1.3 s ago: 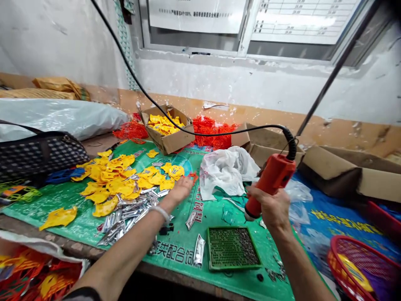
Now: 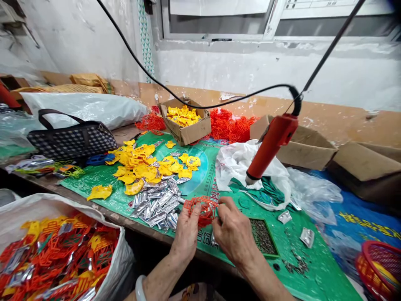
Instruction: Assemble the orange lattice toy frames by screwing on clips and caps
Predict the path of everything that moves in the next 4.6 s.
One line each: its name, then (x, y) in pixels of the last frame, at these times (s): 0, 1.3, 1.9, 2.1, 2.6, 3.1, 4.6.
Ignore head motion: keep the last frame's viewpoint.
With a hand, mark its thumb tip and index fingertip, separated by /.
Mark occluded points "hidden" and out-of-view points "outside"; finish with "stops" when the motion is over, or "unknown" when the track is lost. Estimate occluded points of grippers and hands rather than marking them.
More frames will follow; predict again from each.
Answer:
orange lattice frame: (202, 210) (203, 218) (200, 215) (200, 214) (208, 215) (208, 215) (210, 229)
teal plastic cap: hidden (215, 222) (208, 223) (210, 223) (215, 213) (214, 214) (215, 228)
left hand: (202, 203)/(201, 200) (209, 211)/(209, 208) (209, 210)/(210, 210) (208, 209)/(211, 209) (209, 207)/(213, 206) (210, 209)/(212, 210) (216, 225)/(213, 217)
right hand: (220, 216)/(214, 217) (220, 230)/(205, 218) (212, 233)/(202, 220) (208, 235)/(203, 220) (210, 227)/(214, 208) (208, 227)/(213, 210) (255, 161)/(260, 150)

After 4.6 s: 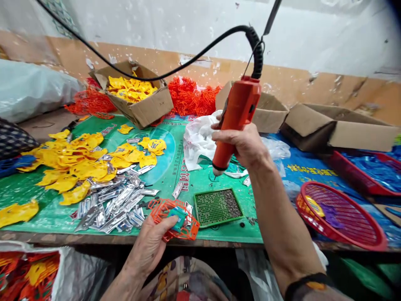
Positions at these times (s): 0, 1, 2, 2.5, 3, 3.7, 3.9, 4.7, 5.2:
red electric screwdriver: (234, 124) (243, 168) (249, 169) (258, 190) (258, 189) (279, 196) (283, 185) (252, 181) (267, 185)
orange lattice frame: (175, 220) (187, 239) (185, 237) (184, 235) (184, 235) (183, 234) (182, 233) stops
teal plastic cap: (178, 219) (190, 236) (188, 233) (187, 233) (187, 233) (187, 233) (186, 232) (186, 229) (183, 228)
left hand: (180, 214)/(179, 205) (194, 232)/(194, 224) (192, 229)/(189, 224) (190, 228)/(189, 220) (191, 227)/(190, 218) (191, 228)/(191, 217) (190, 227)/(190, 217) (188, 225)/(188, 217) (185, 222)/(186, 215)
right hand: (212, 136)/(218, 121) (215, 180)/(220, 183) (219, 180)/(225, 181) (227, 205)/(235, 167) (221, 209)/(231, 171) (224, 212)/(235, 184) (228, 197)/(239, 174) (219, 192)/(228, 182) (233, 194)/(244, 167)

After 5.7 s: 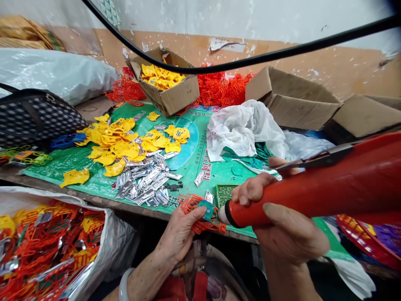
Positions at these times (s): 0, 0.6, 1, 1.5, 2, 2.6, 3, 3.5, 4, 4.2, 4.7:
red electric screwdriver: (323, 188) (321, 190) (317, 201) (306, 173) (301, 175) (294, 176) (333, 175) (330, 189) (331, 189) (328, 193) (326, 194)
orange lattice frame: (202, 214) (202, 214) (202, 215) (210, 223) (214, 230) (215, 231) (213, 228) stops
teal plastic cap: (206, 210) (207, 211) (207, 213) (212, 219) (216, 224) (218, 225) (217, 222) stops
left hand: (209, 206)/(209, 199) (209, 207)/(208, 200) (210, 207)/(211, 202) (212, 218)/(215, 208) (219, 226)/(220, 220) (221, 228)/(221, 219) (220, 227)/(219, 217) stops
right hand: (268, 205)/(280, 178) (256, 209)/(271, 181) (246, 217)/(260, 183) (254, 181)/(264, 179) (251, 182)/(262, 180) (248, 183)/(256, 184) (270, 186)/(287, 161) (271, 205)/(287, 176) (261, 204)/(282, 182) (258, 203)/(278, 179) (253, 205)/(271, 179)

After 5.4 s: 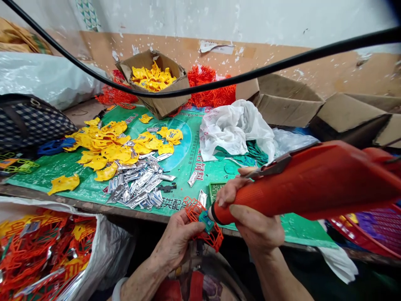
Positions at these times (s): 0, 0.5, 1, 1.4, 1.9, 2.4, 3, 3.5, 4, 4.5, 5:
red electric screwdriver: (301, 186) (274, 161) (266, 76) stops
orange lattice frame: (204, 224) (198, 219) (198, 213) (197, 209) (186, 204) (185, 207) (183, 206) (175, 204) (179, 201) (192, 197) (198, 201)
teal plastic cap: (206, 221) (202, 221) (199, 216) (198, 210) (188, 203) (186, 205) (184, 206) (181, 208) (188, 206) (194, 204) (201, 202)
silver clip: hidden (300, 187) (281, 186) (259, 192) (218, 203) (204, 206) (204, 206) (197, 199) (191, 201) (192, 210) (200, 219)
left hand: (209, 226)/(210, 217) (207, 223)/(205, 210) (199, 213)/(199, 204) (197, 206)/(198, 198) (185, 198)/(187, 190) (186, 207)/(190, 191) (185, 211)/(187, 194) (185, 219)/(188, 200) (178, 210)/(168, 183) (195, 215)/(205, 203) (194, 221)/(205, 214)
right hand: (226, 204)/(242, 172) (226, 174)/(235, 173) (286, 185)/(272, 177) (277, 184)/(269, 183) (223, 210)/(212, 199) (202, 218)/(200, 192) (197, 220)/(203, 193) (202, 202)/(206, 199) (195, 203)/(196, 201) (200, 213)/(197, 210) (210, 222)/(205, 214)

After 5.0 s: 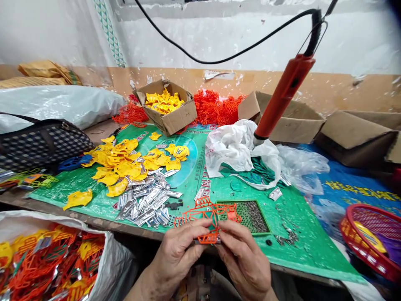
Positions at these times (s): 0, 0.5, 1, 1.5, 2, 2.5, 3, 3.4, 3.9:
red electric screwdriver: (283, 99) (283, 99) (283, 99) (283, 99) (283, 99) (283, 99) (283, 99) (283, 99) (257, 118)
orange lattice frame: (208, 221) (207, 223) (214, 221) (213, 221) (211, 219) (203, 237) (212, 254) (200, 245) (199, 234)
teal plastic cap: (212, 222) (212, 222) (212, 217) (210, 217) (209, 216) (203, 242) hidden hidden hidden
silver clip: (211, 240) (212, 242) (212, 239) (210, 238) (207, 235) (206, 262) (211, 263) (202, 236) (198, 230)
left hand: (205, 242)/(215, 234) (200, 245)/(214, 235) (200, 241)/(210, 223) (199, 242)/(204, 235) (194, 237)/(202, 240) (200, 260)/(209, 270) unknown
right hand: (221, 245)/(217, 235) (223, 244)/(219, 234) (224, 242)/(216, 231) (221, 245)/(216, 234) (220, 241)/(212, 231) (211, 261)/(210, 261) (212, 267)/(213, 264) (297, 182)/(322, 167) (242, 128)/(253, 109)

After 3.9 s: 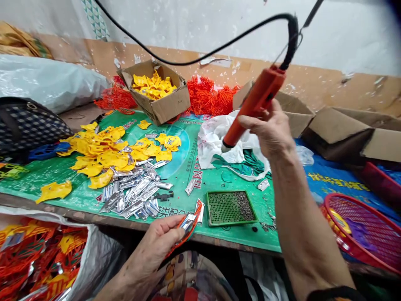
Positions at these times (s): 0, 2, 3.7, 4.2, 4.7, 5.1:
red electric screwdriver: (253, 107) (259, 172) (248, 171) (260, 172) (271, 173) (269, 176)
orange lattice frame: (189, 225) (193, 222) (193, 222) (190, 226) (188, 217) (191, 216)
silver clip: (188, 222) (193, 217) (195, 216) (193, 217) (189, 206) (193, 205)
left hand: (192, 230)/(201, 220) (198, 223)/(203, 216) (201, 221)/(206, 218) (199, 224)/(204, 218) (195, 211)/(199, 202) (198, 210)/(200, 204)
right hand: (237, 118)/(250, 97) (227, 184)/(233, 184) (215, 191)/(230, 160) (210, 194)/(218, 178) (229, 188)/(238, 186) (229, 189)/(237, 185)

